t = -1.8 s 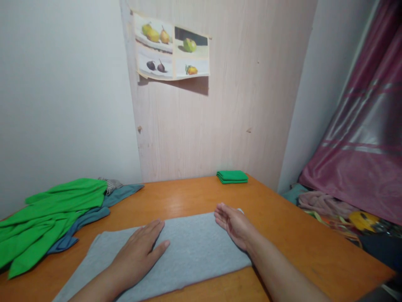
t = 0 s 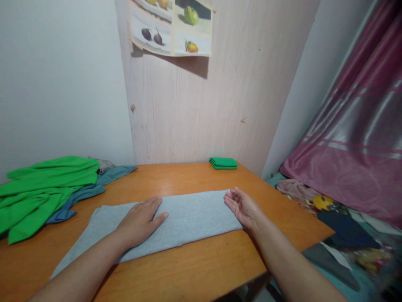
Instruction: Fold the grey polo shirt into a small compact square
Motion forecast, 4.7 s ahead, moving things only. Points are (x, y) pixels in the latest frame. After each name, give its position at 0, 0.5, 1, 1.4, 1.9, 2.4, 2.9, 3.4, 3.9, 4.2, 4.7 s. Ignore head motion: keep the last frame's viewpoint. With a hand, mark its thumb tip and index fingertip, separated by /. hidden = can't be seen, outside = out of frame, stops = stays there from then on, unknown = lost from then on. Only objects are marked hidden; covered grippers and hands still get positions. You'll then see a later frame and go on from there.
right hand: (234, 191)/(232, 192) (238, 201)/(235, 202) (246, 203)/(245, 203) (225, 201)/(225, 195) (213, 204)/(216, 196) (200, 205)/(203, 196) (185, 210)/(192, 197) (169, 214)/(174, 200) (164, 222)/(166, 204) stops

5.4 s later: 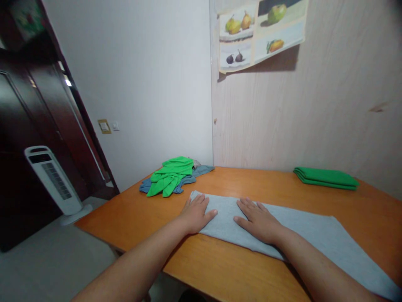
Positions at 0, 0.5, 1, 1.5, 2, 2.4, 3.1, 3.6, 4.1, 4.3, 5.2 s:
left hand: (217, 211)/(210, 200) (225, 214)/(219, 202) (232, 221)/(224, 205) (242, 230)/(232, 208) (260, 229)/(248, 206) (259, 230)/(248, 209) (246, 214)/(245, 203) stops

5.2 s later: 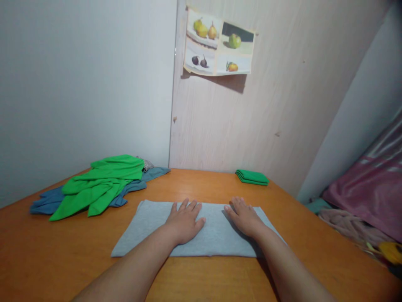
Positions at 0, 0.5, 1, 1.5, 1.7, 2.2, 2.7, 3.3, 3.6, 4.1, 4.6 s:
right hand: (226, 209)/(233, 200) (238, 216)/(245, 207) (247, 217)/(253, 210) (244, 220)/(253, 212) (234, 220)/(242, 209) (225, 220)/(234, 210) unknown

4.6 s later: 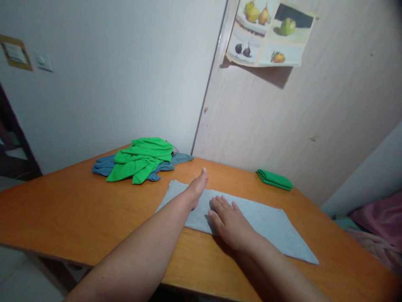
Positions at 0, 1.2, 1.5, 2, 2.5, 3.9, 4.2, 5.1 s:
right hand: (209, 213)/(212, 201) (196, 204)/(203, 193) (196, 204)/(203, 194) unknown

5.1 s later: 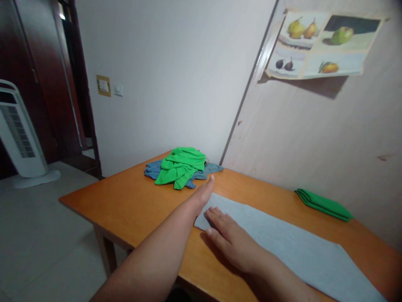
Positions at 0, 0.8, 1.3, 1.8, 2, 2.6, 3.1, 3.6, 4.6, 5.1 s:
right hand: (209, 232)/(207, 213) (239, 215)/(245, 205) (257, 219)/(263, 211) (283, 229)/(289, 221) (291, 234)/(298, 227) (310, 239)/(318, 236) (308, 241)/(317, 237) (307, 240)/(316, 236) (302, 238)/(296, 225) (306, 239)/(309, 232)

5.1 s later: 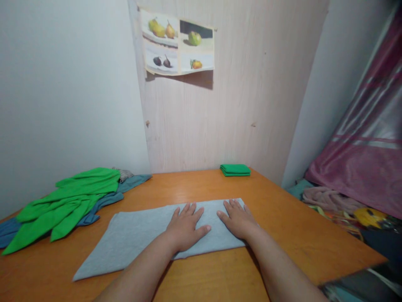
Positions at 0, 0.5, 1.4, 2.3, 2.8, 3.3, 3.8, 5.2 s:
right hand: (217, 213)/(224, 203) (229, 205)/(235, 200) (202, 219)/(209, 207) (228, 219)/(236, 208) (226, 211)/(233, 203) (204, 212)/(206, 202) stops

